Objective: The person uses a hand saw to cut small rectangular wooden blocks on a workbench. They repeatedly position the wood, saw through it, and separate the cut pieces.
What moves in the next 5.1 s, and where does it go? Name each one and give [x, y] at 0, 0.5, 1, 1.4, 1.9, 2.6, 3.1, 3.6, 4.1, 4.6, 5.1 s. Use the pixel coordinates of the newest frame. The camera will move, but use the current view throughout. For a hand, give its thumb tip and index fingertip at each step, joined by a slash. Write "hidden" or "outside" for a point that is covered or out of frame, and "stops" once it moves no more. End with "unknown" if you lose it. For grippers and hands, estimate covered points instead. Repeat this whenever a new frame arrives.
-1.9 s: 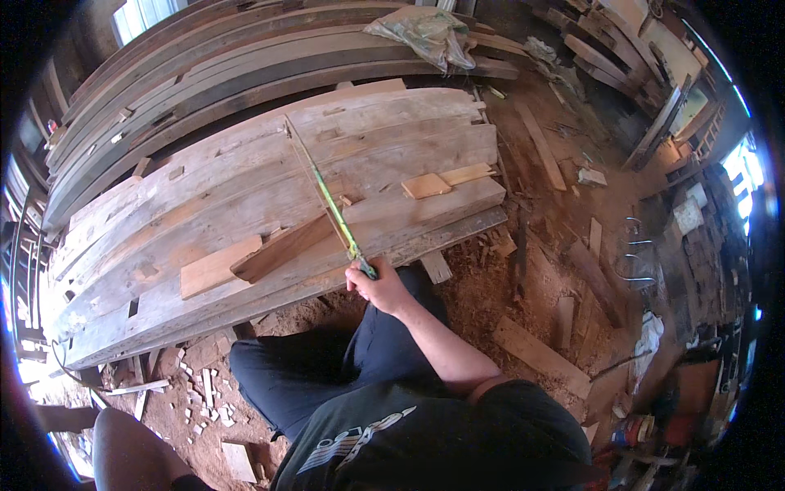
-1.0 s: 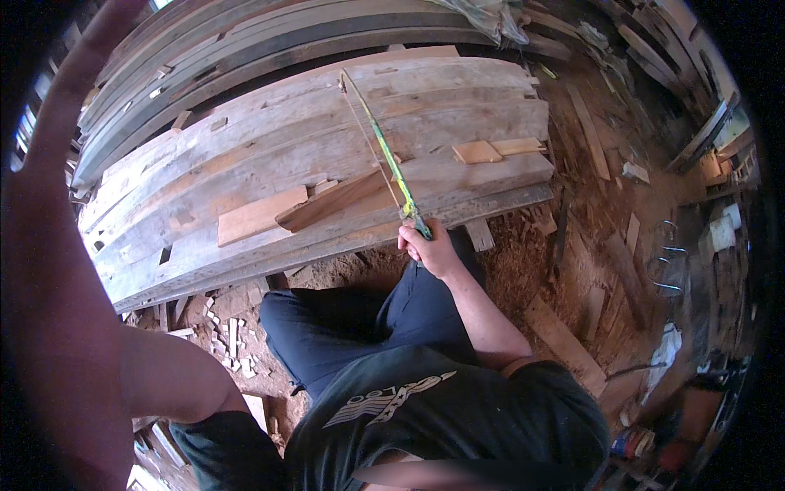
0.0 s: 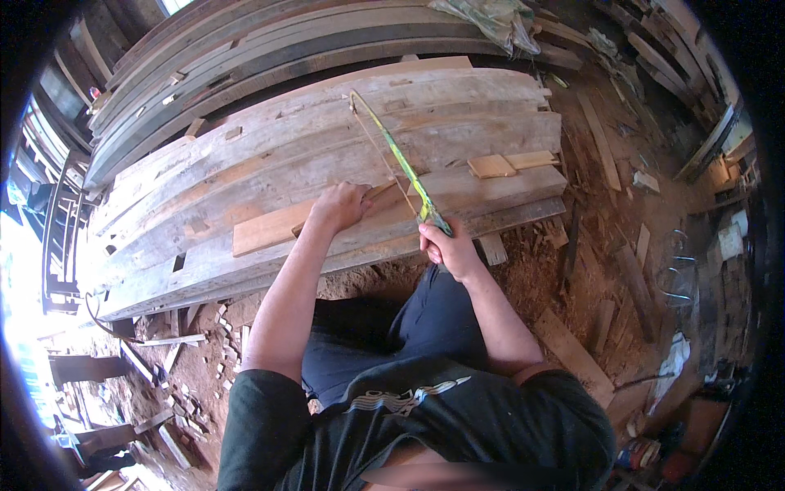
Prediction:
yellow-green hacksaw: [407, 172] [403, 166] [394, 151] [416, 191] [401, 164] [387, 150] [421, 200] [421, 175] [399, 170] [454, 177] [452, 189]
right hand: [420, 228]/[424, 243] [415, 225]/[423, 246] [405, 201]/[412, 220] [430, 258]/[436, 273] [417, 222]/[422, 238] [400, 203]/[408, 219] [443, 267]/[447, 284] [450, 234]/[452, 250] [421, 233]/[425, 246] [465, 258]/[475, 265] [449, 250]/[461, 236]

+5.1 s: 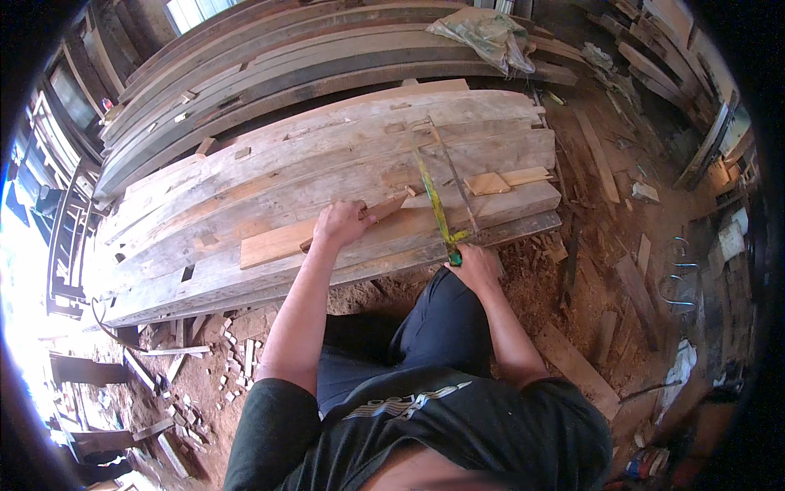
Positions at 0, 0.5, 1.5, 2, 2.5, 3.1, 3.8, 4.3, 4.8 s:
brown rectangular wooden board: [372, 214] [368, 215] [360, 262] [371, 285] [402, 249] [410, 207] [405, 246] [407, 254] [395, 270]
left hand: [375, 220]/[363, 209] [372, 216]/[360, 210] [343, 268]/[350, 257] [360, 300]/[386, 283] [327, 341]/[316, 317] [304, 349]/[295, 340] [302, 349]/[305, 344] [324, 350]/[330, 348] [332, 341]/[334, 334]
right hand: [448, 265]/[459, 252] [445, 308]/[450, 279] [452, 314]/[453, 294] [454, 264]/[406, 273] [422, 268]/[416, 265] [441, 263]/[435, 239] [419, 273]/[416, 265] [422, 275]/[418, 273] [439, 277]/[425, 268]

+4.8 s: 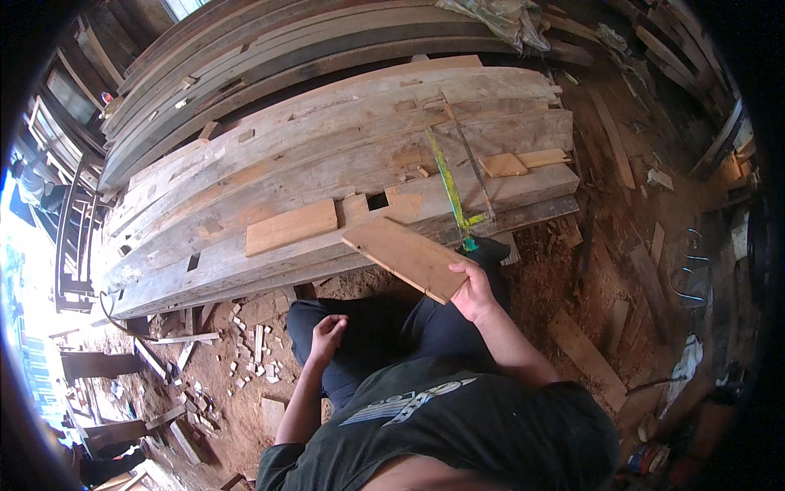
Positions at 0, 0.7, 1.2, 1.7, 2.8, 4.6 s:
yellow-green hacksaw: [461, 184] [461, 184] [461, 184] [461, 184] [460, 187] [481, 192]
brown rectangular wooden board: [407, 257] [400, 260] [399, 263] [382, 280] [376, 211] [381, 209]
left hand: [342, 327]/[344, 320] [353, 461]/[370, 452] outside [369, 296]/[369, 271] [385, 210]/[374, 196] [391, 206]/[381, 191]
right hand: [454, 265]/[438, 255] [448, 264]/[430, 256] [447, 268]/[429, 261] [438, 267]/[407, 276] [465, 255]/[477, 238] [486, 258]/[489, 262]

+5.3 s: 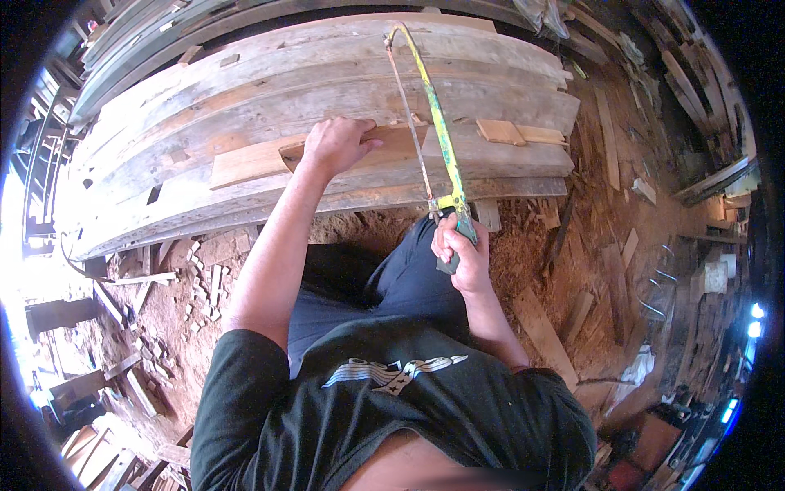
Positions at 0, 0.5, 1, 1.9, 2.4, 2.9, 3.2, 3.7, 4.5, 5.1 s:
yellow-green hacksaw: [442, 145] [428, 143] [431, 147] [423, 146] [426, 145] [436, 161] [436, 161] [437, 144] [442, 152] [424, 120]
right hand: [446, 231]/[448, 240] [434, 230]/[435, 234] [434, 218]/[435, 227] [422, 218]/[426, 231] [419, 222]/[423, 234] [431, 236]/[433, 244] [430, 239]/[433, 247] [436, 209]/[438, 220] [444, 223]/[450, 242] [431, 186]/[437, 203]

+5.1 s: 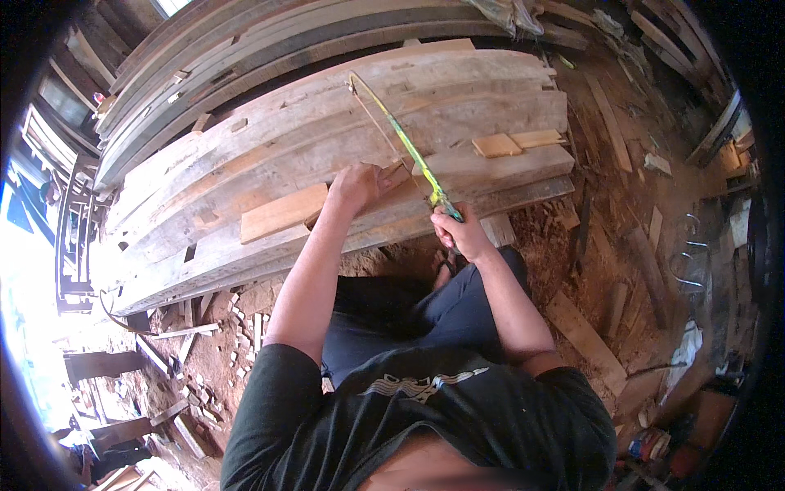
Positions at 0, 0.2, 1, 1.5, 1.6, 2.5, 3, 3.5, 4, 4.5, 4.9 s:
yellow-green hacksaw: [413, 155] [417, 149] [408, 156] [423, 160] [412, 158] [442, 199] [415, 148] [440, 187] [417, 148] stops
left hand: [392, 183]/[378, 178] [390, 179]/[375, 175] [389, 189]/[378, 183] [394, 190]/[382, 179] [393, 187]/[380, 177] [390, 179]/[382, 168] [391, 182]/[380, 173] [394, 184]/[381, 178] [397, 177]/[381, 171] outside outside
right hand: [434, 212]/[443, 226] [438, 204]/[448, 221] [428, 226]/[439, 237] [435, 228]/[444, 242] [425, 227]/[434, 239] [461, 272]/[472, 287] [425, 210]/[435, 225] [458, 257]/[466, 268] [429, 201]/[440, 220] [420, 195]/[430, 210] [425, 197]/[436, 217]

